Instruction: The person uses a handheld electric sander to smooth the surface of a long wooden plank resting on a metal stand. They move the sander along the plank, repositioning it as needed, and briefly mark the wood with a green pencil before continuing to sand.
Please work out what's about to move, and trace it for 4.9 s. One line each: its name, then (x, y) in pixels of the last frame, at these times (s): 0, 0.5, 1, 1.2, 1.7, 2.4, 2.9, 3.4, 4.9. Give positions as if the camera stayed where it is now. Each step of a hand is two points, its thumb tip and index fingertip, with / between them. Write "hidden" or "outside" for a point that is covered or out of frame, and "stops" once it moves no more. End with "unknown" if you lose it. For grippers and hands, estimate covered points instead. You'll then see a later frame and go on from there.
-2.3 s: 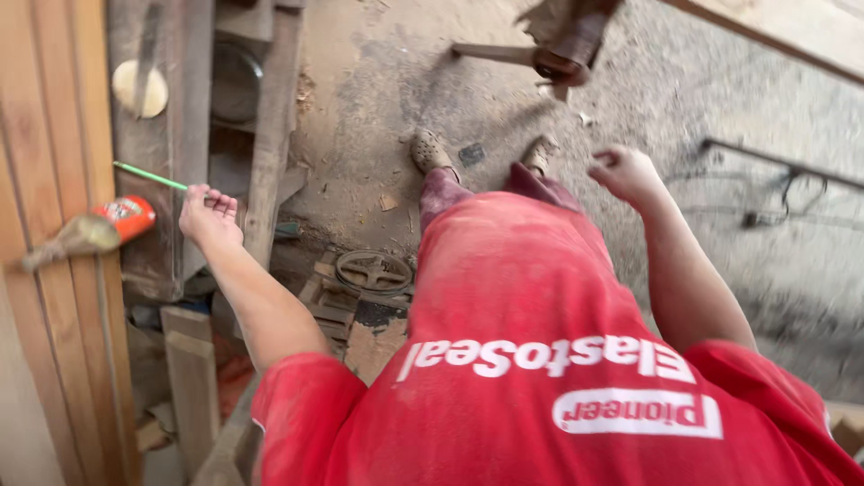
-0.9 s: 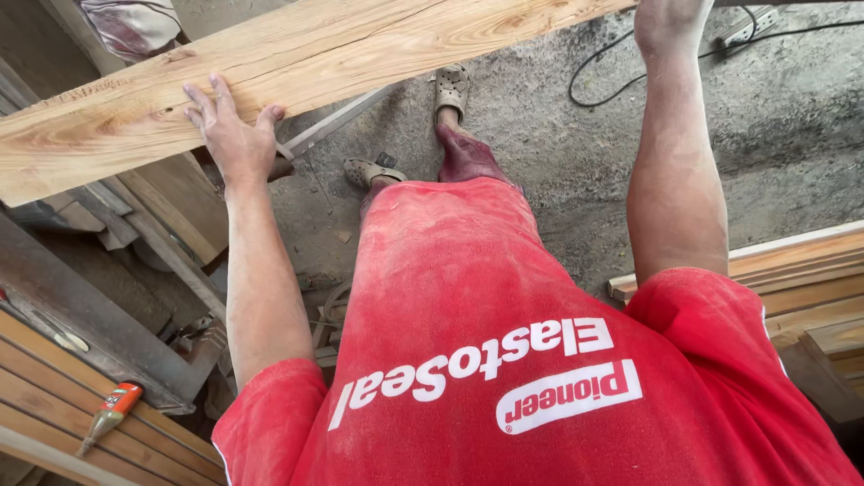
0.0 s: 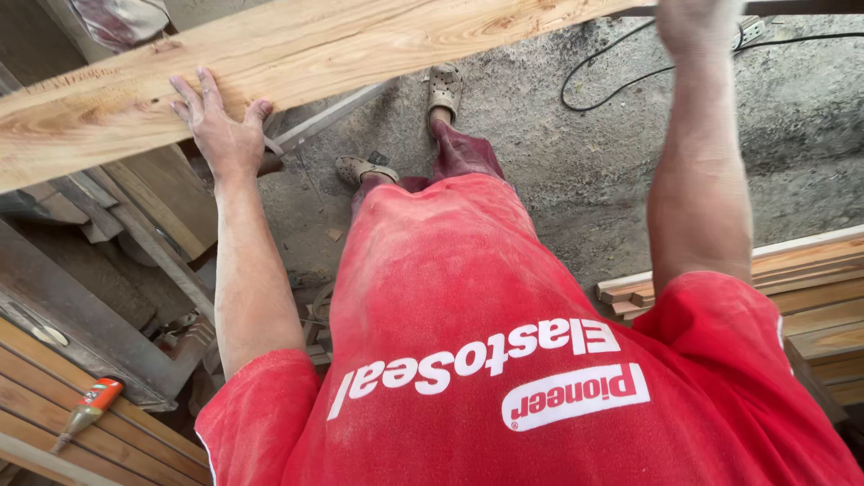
green pencil: (506, 98) (392, 146) (148, 372) outside outside hidden hidden hidden hidden
left hand: (273, 106)/(199, 69) (300, 158)/(268, 136) (251, 291)/(250, 285) (188, 375)/(190, 369) (160, 404)/(164, 395) (177, 383)/(197, 365) (308, 245)/(308, 236) (339, 95)/(325, 63) (421, 49)/outside

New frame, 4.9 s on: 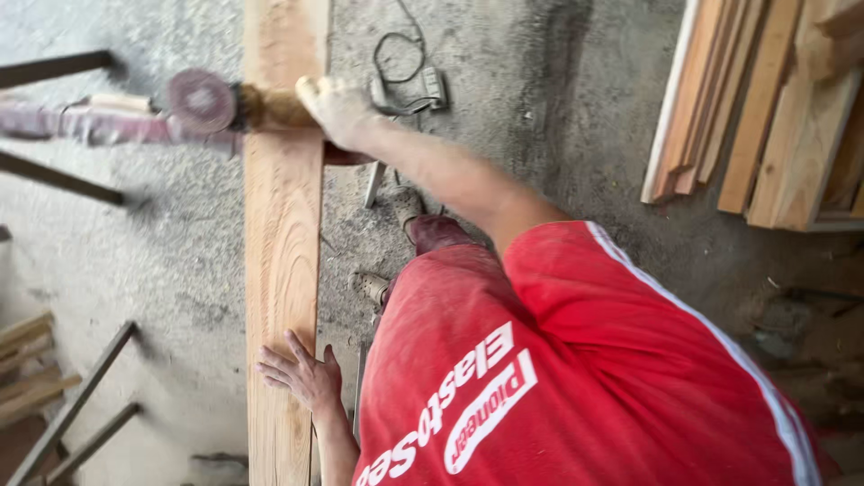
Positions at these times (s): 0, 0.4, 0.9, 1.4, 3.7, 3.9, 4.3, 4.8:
long wooden plank: (283, 223) (283, 223) (290, 243) (269, 275) hidden (224, 457) (195, 383) (260, 134)
yellow electric sander: (257, 107) (349, 161) (567, 195) (612, 251) (426, 350) (440, 346) (485, 328) (663, 229)
left hand: (328, 353)/(282, 332) (307, 362)/(284, 338) (303, 340)/(276, 293) (273, 292)/(253, 285) unknown
right hand: (339, 107)/(318, 86) (364, 208)/(353, 157) (544, 220)/(542, 178) (628, 252)/(611, 206) (478, 250)/(455, 233) (489, 262)/(465, 242) (503, 282)/(483, 251) (629, 232)/(610, 200)

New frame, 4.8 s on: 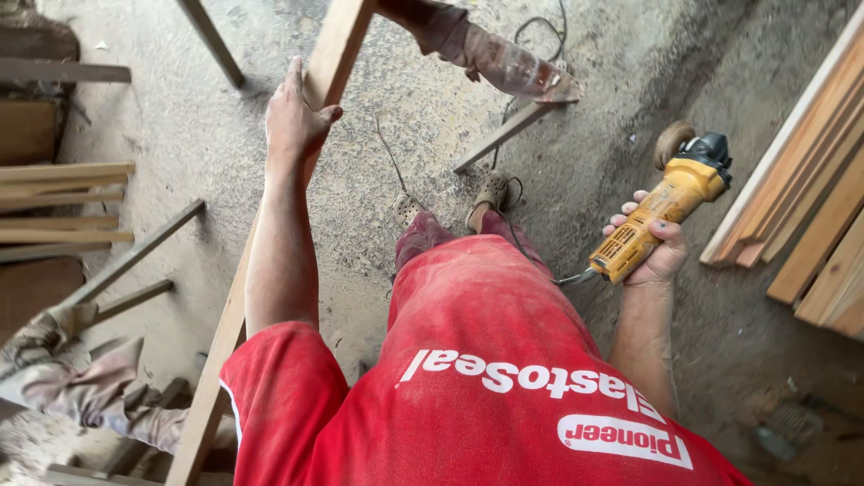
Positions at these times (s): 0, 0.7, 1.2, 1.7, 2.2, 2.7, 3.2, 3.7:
long wooden plank: (313, 108) (306, 45) (264, 59) (366, 45) (405, 98) (369, 122) (340, 124) (346, 141)
yellow electric sander: (667, 203) (742, 154) (750, 147) (717, 163) (705, 90) (682, 86) (697, 67) (653, 25)
left hand: (341, 114)/(290, 60) (310, 62)/(281, 39) (298, 35)/outside (356, 106)/(330, 57) (387, 178)/(364, 140) (341, 175)/(335, 134) (309, 184)/(289, 141) (610, 141)/(649, 91)
right hand: (657, 225)/(642, 192) (757, 154)/(730, 144) (760, 138)/(735, 133) (729, 158)/(702, 151) (713, 87)/(685, 78) (681, 97)/(655, 82) (698, 68)/(673, 68) (642, 54)/(619, 41)

